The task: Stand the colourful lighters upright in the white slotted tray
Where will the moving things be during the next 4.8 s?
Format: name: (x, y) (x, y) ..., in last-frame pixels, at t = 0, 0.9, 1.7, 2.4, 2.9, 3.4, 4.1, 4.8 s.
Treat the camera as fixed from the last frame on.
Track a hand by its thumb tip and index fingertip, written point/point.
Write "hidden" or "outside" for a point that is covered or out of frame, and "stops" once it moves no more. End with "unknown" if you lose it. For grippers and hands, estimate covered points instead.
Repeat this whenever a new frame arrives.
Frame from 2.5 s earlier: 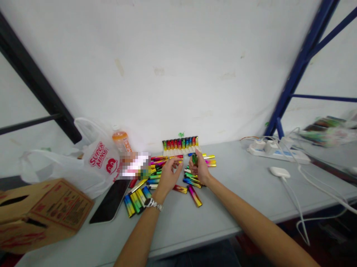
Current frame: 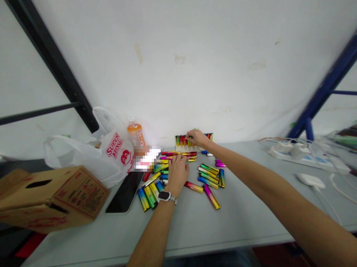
blue and gold lighter: hidden hidden (192, 154) (205, 160) (206, 159) (204, 154) (207, 139) (206, 139)
left hand: (187, 164)/(189, 161) (192, 160)/(192, 157) (196, 156)/(195, 159) (205, 166)/(201, 162) (206, 167)/(201, 163) (201, 165)/(199, 164) stops
right hand: (186, 138)/(187, 140) (185, 137)/(185, 138) (195, 144)/(190, 154) (206, 150)/(205, 165) (208, 149)/(206, 164) (202, 151)/(203, 156) (207, 138)/(207, 138) (205, 136)/(204, 137)

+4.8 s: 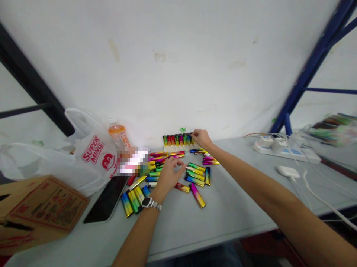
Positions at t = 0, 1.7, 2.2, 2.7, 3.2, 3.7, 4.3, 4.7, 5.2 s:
crimson and gold lighter: hidden (168, 162) (170, 163) (177, 161) (175, 154) (173, 141) (171, 142) (171, 142) hidden
red and gold lighter: hidden hidden hidden hidden hidden (169, 156) (169, 156) (173, 156) (188, 157)
left hand: (185, 165)/(184, 167) (176, 155)/(176, 165) (176, 157)/(174, 169) (177, 158)/(180, 168) (175, 157)/(172, 152) (173, 158)/(172, 159) stops
right hand: (192, 136)/(191, 137) (185, 155)/(185, 161) (185, 155)/(184, 165) (180, 158)/(182, 163) (179, 151)/(183, 149) (174, 140)/(171, 141) (175, 148)/(170, 139) (178, 161)/(179, 157) (189, 145)/(188, 160)

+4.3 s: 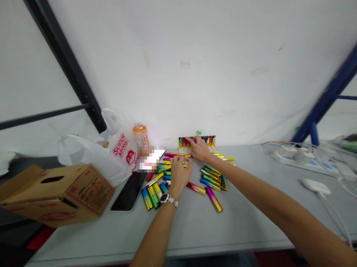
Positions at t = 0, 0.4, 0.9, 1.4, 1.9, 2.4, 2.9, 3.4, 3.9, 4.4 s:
red and gold lighter: (189, 156) (194, 156) (216, 157) (208, 160) (215, 162) (216, 159) (203, 152) (194, 147) (184, 143) (185, 143)
left hand: (190, 160)/(190, 161) (189, 160)/(189, 160) (191, 159)/(191, 160) (193, 162)/(194, 162) (195, 160)/(196, 163) (195, 160)/(196, 164) (196, 162)/(196, 164) (188, 165)/(189, 167) (185, 167)/(186, 168) (186, 171)/(189, 168)
right hand: (191, 149)/(187, 140) (194, 162)/(195, 158) (209, 147)/(206, 161) (202, 157)/(204, 159) (215, 147)/(209, 156) (207, 155)/(209, 164) unknown

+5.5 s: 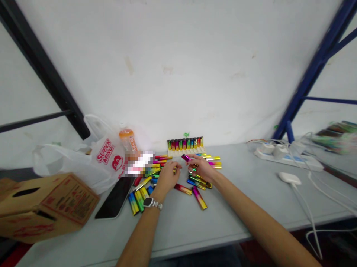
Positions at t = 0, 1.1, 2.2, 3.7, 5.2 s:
magenta and gold lighter: (188, 159) hidden (203, 147) (201, 141) (200, 142)
teal-green and gold lighter: hidden hidden (201, 170) (197, 171) (197, 159)
left hand: (178, 169)/(182, 169) (189, 171)/(193, 172) (192, 164)/(195, 165) (199, 171)/(199, 173) (187, 160)/(188, 162)

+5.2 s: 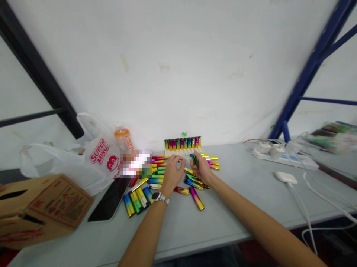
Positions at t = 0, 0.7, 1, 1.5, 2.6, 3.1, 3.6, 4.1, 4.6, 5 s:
teal-green and gold lighter: (195, 159) (197, 161) (189, 158) (178, 145) (180, 143) (179, 145) (179, 145) (179, 145) (179, 145) hidden
silver and gold lighter: hidden hidden hidden (189, 170) (189, 171) (189, 163) (196, 161) (195, 163) (193, 161) (188, 144)
left hand: (184, 160)/(185, 163) (186, 162)/(187, 165) (190, 159)/(188, 157) (182, 147)/(183, 145) (184, 143)/(186, 141) (179, 147)/(179, 142) (185, 162)/(187, 163) (187, 163)/(190, 164) (194, 156)/(191, 157) (189, 144)/(190, 144)
right hand: (194, 151)/(193, 162) (197, 153)/(196, 165) (191, 155)/(190, 162) (192, 159)/(191, 156) (186, 168)/(188, 168) (187, 165)/(191, 165) (195, 152)/(194, 164) (196, 152)/(195, 165) (193, 155)/(189, 161) (196, 155)/(193, 152)

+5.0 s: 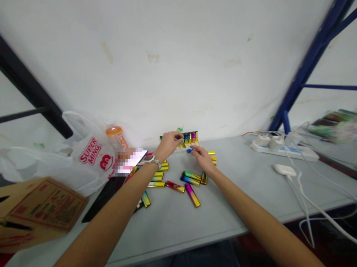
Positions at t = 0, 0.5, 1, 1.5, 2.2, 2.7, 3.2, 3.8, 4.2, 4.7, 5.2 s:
green and gold lighter: (192, 176) (192, 176) (192, 176) (192, 176) (191, 175) (194, 153) (195, 157) (193, 156) (185, 160) (171, 140) (174, 140)
left hand: (184, 140)/(185, 139) (186, 138)/(187, 138) (184, 137)/(184, 140) (183, 138)/(186, 139) (182, 139)/(186, 133) (172, 158)/(178, 158) (177, 163)/(184, 165) (178, 162)/(184, 163) (188, 161)/(188, 158) (172, 140)/(174, 137) (175, 141)/(177, 139)
right hand: (192, 151)/(189, 148) (191, 152)/(188, 153) (191, 153)/(188, 154) (190, 158)/(188, 160) (186, 174)/(191, 173) (190, 148)/(191, 148) (187, 154)/(192, 164) (188, 155)/(190, 162) (187, 152)/(185, 163) (184, 160)/(186, 164) (184, 162)/(186, 166)

